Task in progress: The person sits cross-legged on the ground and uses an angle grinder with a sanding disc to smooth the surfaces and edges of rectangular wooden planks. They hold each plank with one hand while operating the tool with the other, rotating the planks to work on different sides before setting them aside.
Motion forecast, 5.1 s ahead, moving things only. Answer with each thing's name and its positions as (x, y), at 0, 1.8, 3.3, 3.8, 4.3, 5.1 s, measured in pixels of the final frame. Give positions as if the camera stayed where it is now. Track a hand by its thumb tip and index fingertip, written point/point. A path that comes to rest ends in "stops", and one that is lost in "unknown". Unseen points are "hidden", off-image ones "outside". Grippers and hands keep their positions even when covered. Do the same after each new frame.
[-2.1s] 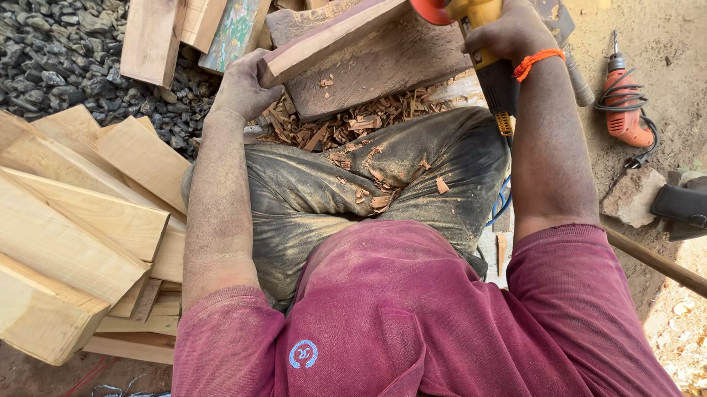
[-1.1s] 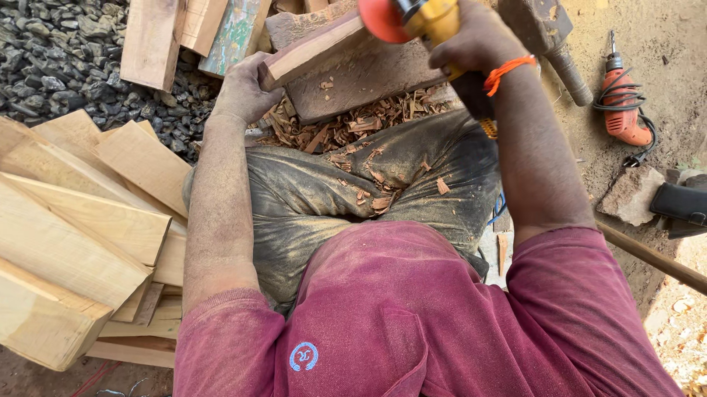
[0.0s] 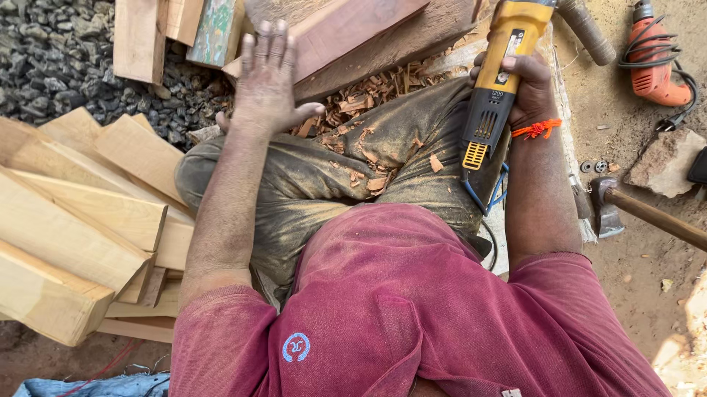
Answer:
yellow angle grinder with red sanding disc: (509, 53) (309, 81) (466, 51) (365, 52) (400, 31) (361, 77)
reddish-brown rectangular wooden plank: (337, 31) (305, 48) (310, 45) (280, 38) (295, 33) (276, 43)
left hand: (323, 112)/(292, 35) (212, 41)/(216, 43) (217, 24)/(218, 42) (217, 21)/(223, 32) (216, 18)/(224, 38) (231, 24)/(235, 51)
right hand: (507, 62)/(492, 40) (313, 112)/(321, 70) (444, 71)/(461, 31) (364, 89)/(375, 45) (394, 66)/(410, 18) (360, 109)/(367, 54)

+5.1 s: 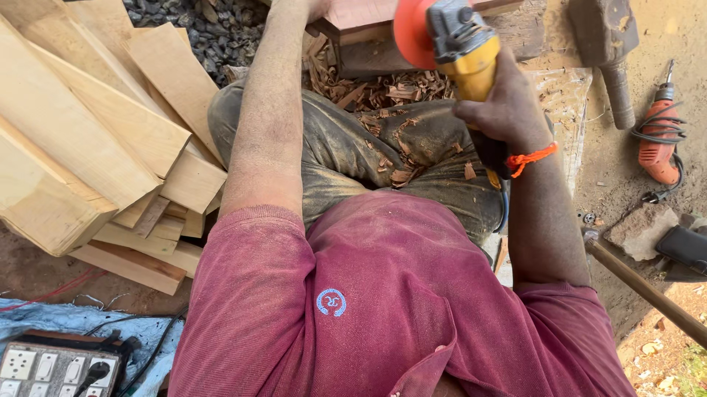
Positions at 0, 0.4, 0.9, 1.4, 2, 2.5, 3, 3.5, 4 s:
yellow angle grinder with red sanding disc: (473, 75) (443, 73) (504, 63) (588, 49) (584, 83) (571, 86) (557, 105) (559, 116) (574, 91)
reddish-brown rectangular wooden plank: (381, 11) (444, 11) (397, 12) (428, 8) (413, 17) (413, 17) (413, 17) (413, 17) (405, 25)
left hand: outside/(323, 5) outside/(319, 7) outside outside/(316, 7) (292, 66)/(257, 45) outside outside outside (329, 109)/(356, 29)
right hand: (462, 106)/(487, 52) (437, 105)/(460, 57) (488, 93)/(519, 37) (561, 67)/(584, 32) (582, 91)/(569, 65) (572, 98)/(553, 77) (568, 95)/(543, 77) (566, 123)/(547, 92) (572, 109)/(554, 78)

